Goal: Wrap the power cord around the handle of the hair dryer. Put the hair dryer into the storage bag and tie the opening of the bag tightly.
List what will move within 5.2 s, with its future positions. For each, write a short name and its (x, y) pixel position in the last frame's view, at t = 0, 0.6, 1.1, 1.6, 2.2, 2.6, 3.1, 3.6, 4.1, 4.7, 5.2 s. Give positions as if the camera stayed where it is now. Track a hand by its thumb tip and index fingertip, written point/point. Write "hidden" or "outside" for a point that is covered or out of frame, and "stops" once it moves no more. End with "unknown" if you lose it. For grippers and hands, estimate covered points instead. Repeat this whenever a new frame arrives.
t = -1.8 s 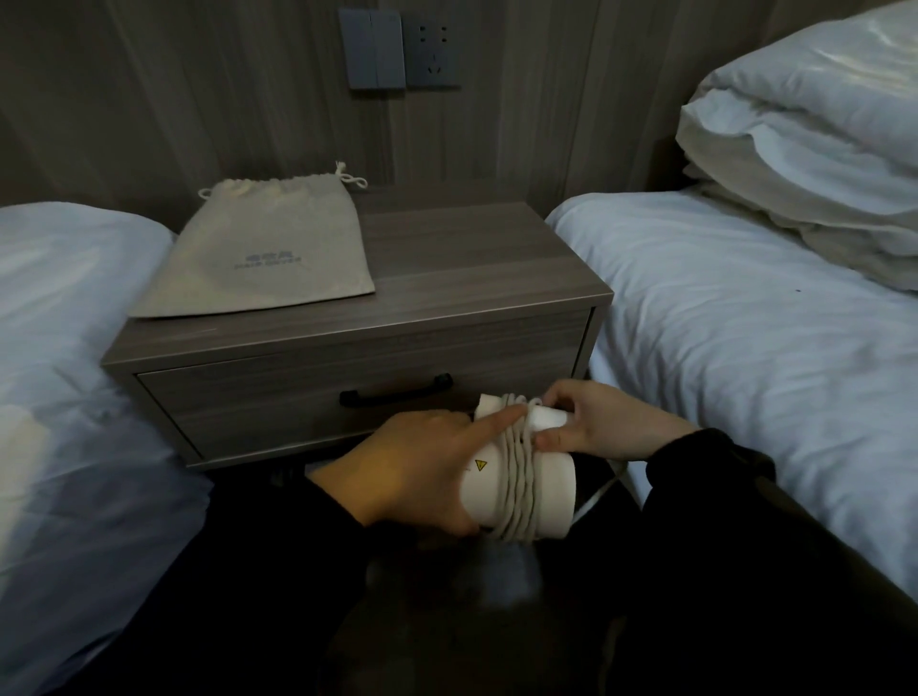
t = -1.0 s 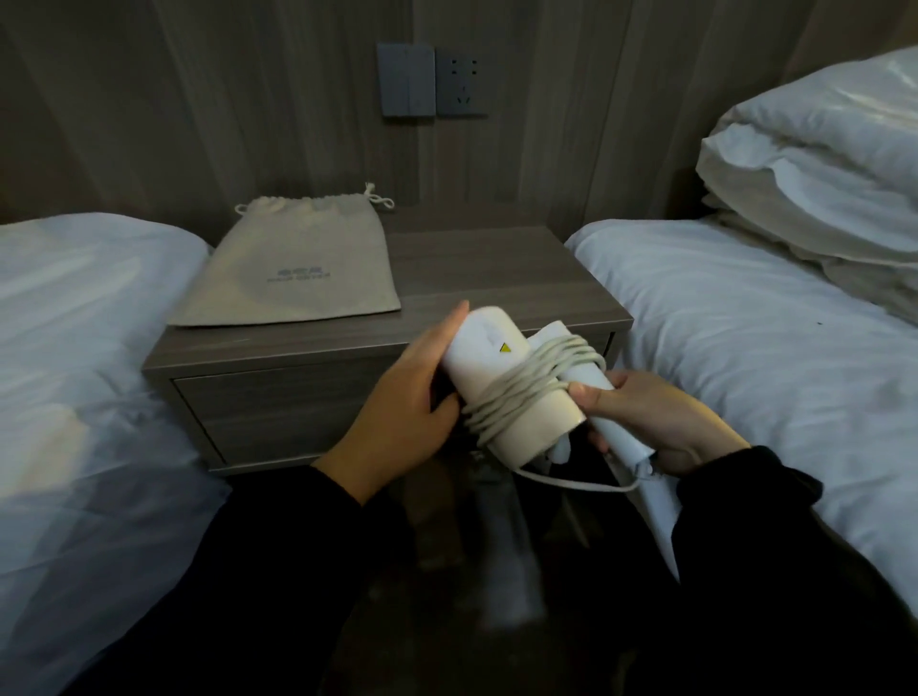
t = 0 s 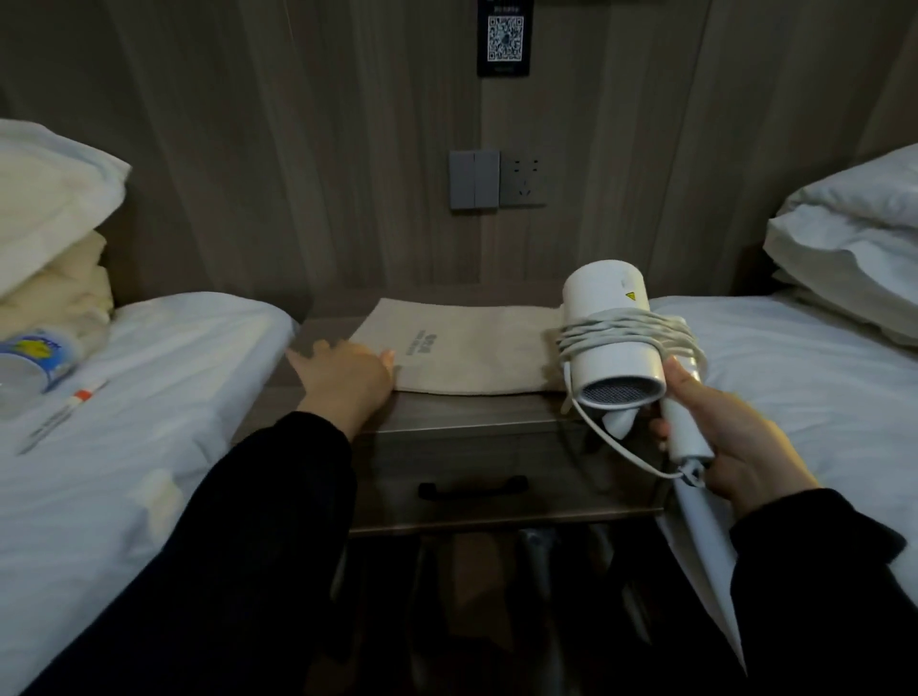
white hair dryer with cord: (622, 344) (638, 351) (575, 378) (524, 433) (551, 430) (555, 401) (551, 404) (545, 402) (539, 399) (552, 387) (566, 403)
beige drawstring storage bag: (459, 349) (448, 336) (431, 344) (425, 338) (450, 347) (477, 343) (481, 336) (436, 327) (506, 352) (556, 329) (522, 344)
left hand: (387, 353)/(356, 358) (449, 370)/(436, 378) (452, 392)/(445, 413) (436, 365)/(442, 381) (493, 398)/(514, 395) (472, 408)/(471, 408) (518, 375)/(508, 329) (559, 340)/(552, 349) (541, 324)/(541, 336) (506, 348)/(524, 325) (498, 400)/(497, 406)
right hand: (657, 355)/(645, 390) (673, 363)/(651, 395) (611, 389)/(590, 411) (562, 434)/(553, 467) (576, 426)/(574, 466) (583, 399)/(566, 427) (568, 400)/(576, 439) (565, 409)/(567, 431) (580, 402)/(567, 419) (596, 377)/(575, 387) (592, 376)/(568, 375)

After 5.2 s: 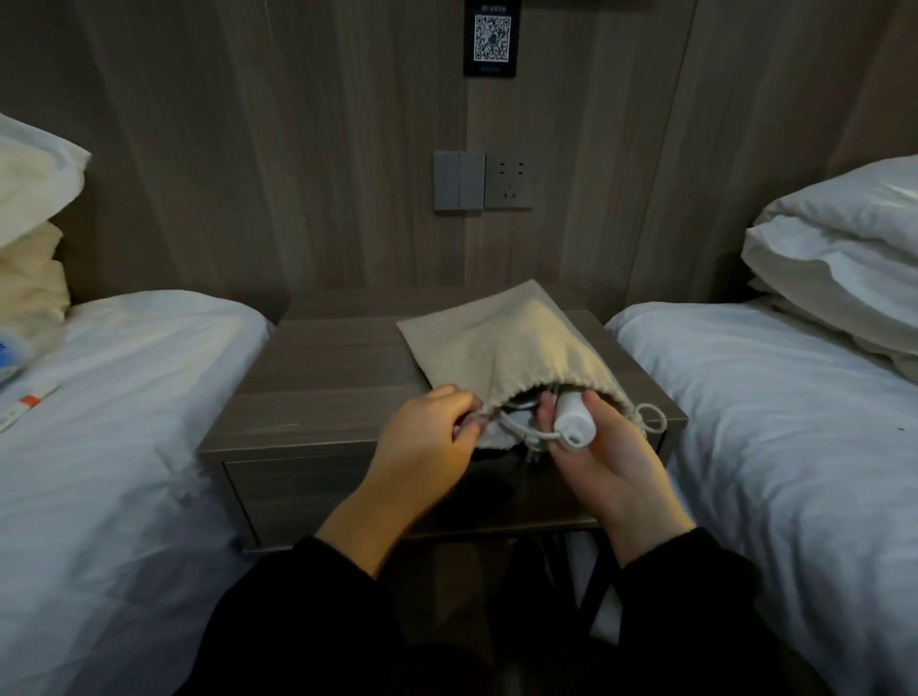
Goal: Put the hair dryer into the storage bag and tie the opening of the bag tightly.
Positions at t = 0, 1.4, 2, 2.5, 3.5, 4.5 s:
white hair dryer with cord: (552, 412) (529, 383) (500, 391) hidden hidden hidden
beige drawstring storage bag: (509, 352) (490, 344) (476, 337) (471, 343) (503, 250) (488, 266)
left hand: (484, 409)/(483, 415) (470, 404)/(472, 413) (446, 387)/(446, 395) (444, 387)/(444, 389) (414, 114)/(419, 120) (320, 146)/(342, 155)
right hand: (579, 384)/(554, 382) (505, 398)/(504, 402) (490, 412)/(515, 335) (507, 394)/(536, 344) (612, 101)/(607, 147) (681, 49)/(651, 58)

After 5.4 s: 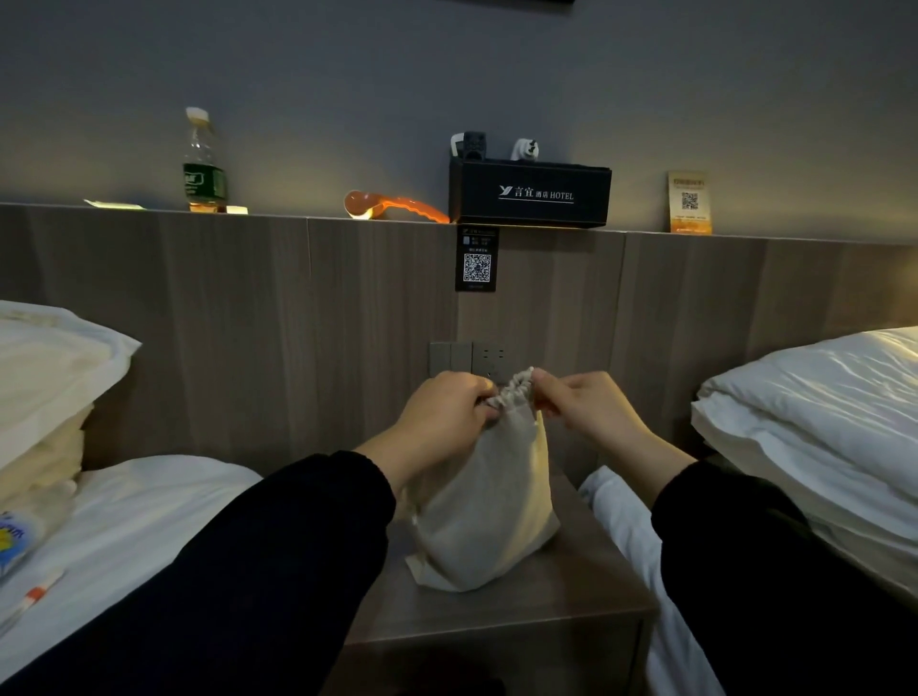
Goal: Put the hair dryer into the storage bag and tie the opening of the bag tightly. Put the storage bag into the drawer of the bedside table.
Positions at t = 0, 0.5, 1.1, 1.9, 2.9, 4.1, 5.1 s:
beige drawstring storage bag: (485, 495) (478, 486) (484, 487) (488, 479) (487, 519) (489, 542) (608, 665)
wooden drawer with black handle: (452, 667) (452, 667) (452, 667) (452, 667) (452, 667) (452, 667) (448, 693)
left hand: (496, 403)/(497, 403) (436, 392)/(431, 357) (424, 427)/(429, 419) (381, 358)/(399, 371) (485, 427)/(472, 425) (472, 522)/(458, 504) outside
right hand: (532, 367)/(534, 409) (532, 365)/(535, 377) (528, 368)/(528, 377) (587, 355)/(583, 366) (504, 445)/(533, 474) (504, 529)/(501, 483) (671, 620)/(654, 621)

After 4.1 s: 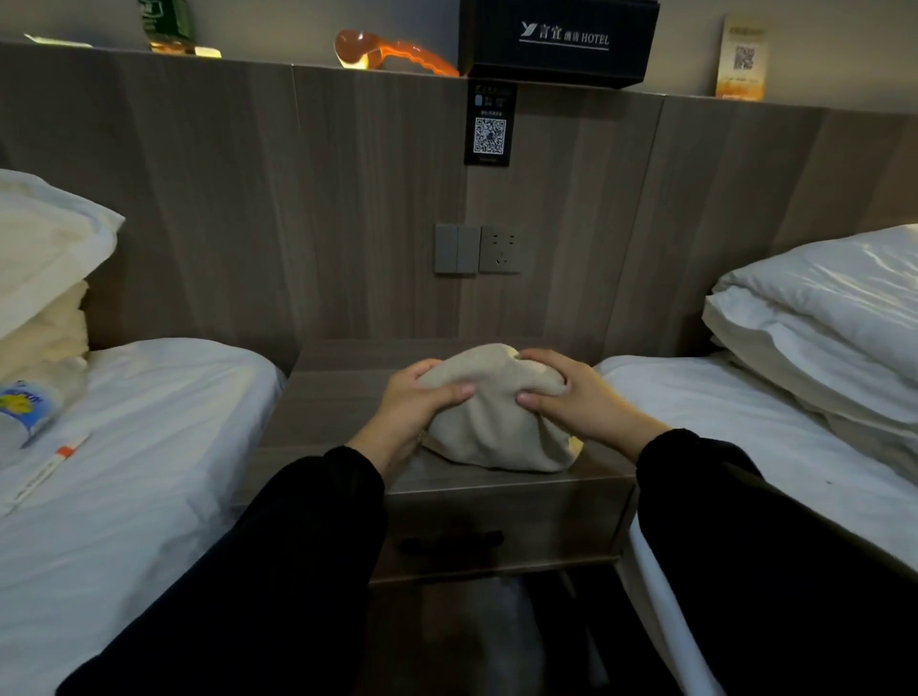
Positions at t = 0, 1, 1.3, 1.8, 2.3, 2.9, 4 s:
beige drawstring storage bag: (496, 410) (602, 517) (606, 510) (556, 532) (509, 553) (481, 558) (486, 518)
wooden drawer with black handle: (452, 534) (454, 542) (465, 598) (461, 677) (461, 677) (461, 677) (470, 569)
left hand: (480, 392)/(467, 377) (450, 569)/(448, 557) (459, 595)/(469, 586) (399, 503)/(446, 559) (442, 526)/(452, 538) (484, 572)/(426, 517) (468, 544)/(456, 519)
right hand: (512, 399)/(510, 358) (666, 482)/(648, 483) (662, 457)/(637, 482) unknown

